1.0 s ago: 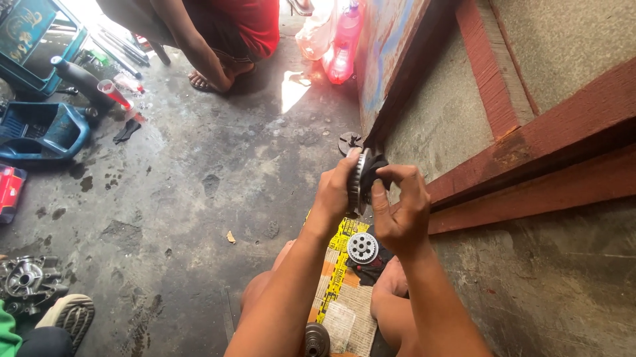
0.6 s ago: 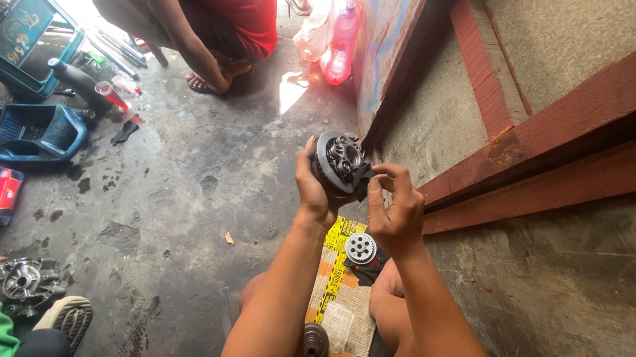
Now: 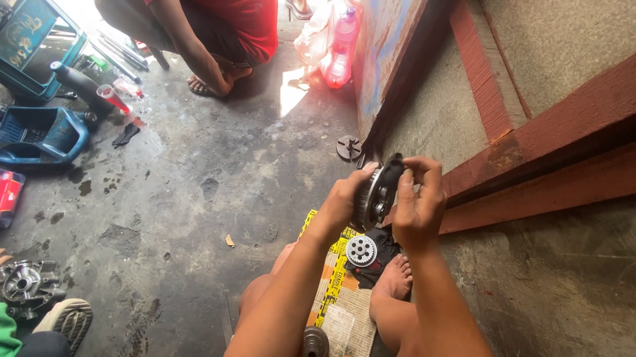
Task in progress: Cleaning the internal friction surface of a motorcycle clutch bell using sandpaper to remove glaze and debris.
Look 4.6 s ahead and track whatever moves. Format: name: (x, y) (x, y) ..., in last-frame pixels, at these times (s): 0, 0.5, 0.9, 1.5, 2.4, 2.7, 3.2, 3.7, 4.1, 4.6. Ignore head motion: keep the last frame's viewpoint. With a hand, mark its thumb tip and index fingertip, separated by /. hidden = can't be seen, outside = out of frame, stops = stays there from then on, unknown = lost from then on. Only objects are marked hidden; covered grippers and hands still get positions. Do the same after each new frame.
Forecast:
round metal clutch hub: (372, 197) (344, 172) (345, 169) (370, 189) (331, 168) (333, 169) (336, 168) stops
black piece of sandpaper: (393, 173) (357, 178) (374, 178) (392, 169) (393, 169) (401, 176) (381, 168) (387, 175) (386, 182) (394, 163)
left hand: (371, 168)/(381, 186) (326, 145)/(352, 160) (310, 138)/(350, 148) (364, 166)/(376, 169) (299, 136)/(330, 145) (305, 137)/(334, 148) (310, 137)/(340, 149) stops
right hand: (411, 172)/(403, 163) (364, 189)/(361, 174) (392, 176)/(385, 166) (396, 171)/(397, 161) (406, 171)/(401, 162) (392, 174)/(399, 159) (388, 165)/(390, 176) (399, 163)/(402, 172) (391, 167)/(394, 173) (398, 166)/(403, 175)

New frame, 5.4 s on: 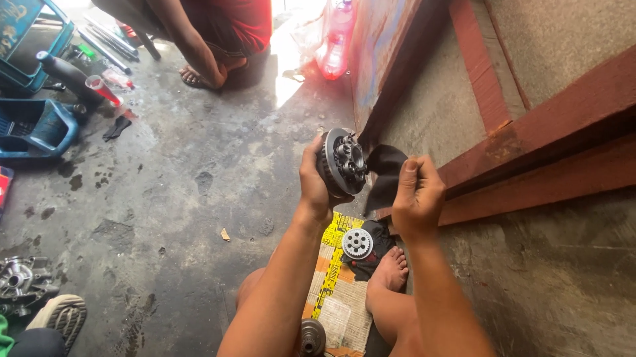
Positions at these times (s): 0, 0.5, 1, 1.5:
round metal clutch hub: (342, 162) (345, 166) (356, 174) (344, 163)
black piece of sandpaper: (384, 173) (373, 165) (375, 161) (358, 156)
left hand: (318, 131)/(348, 143) (325, 133)/(353, 148) (345, 148)/(363, 150) (327, 143)/(353, 143)
right hand: (414, 161)/(400, 184) (385, 171)/(374, 166) (379, 163)/(371, 146) (350, 180)/(361, 139)

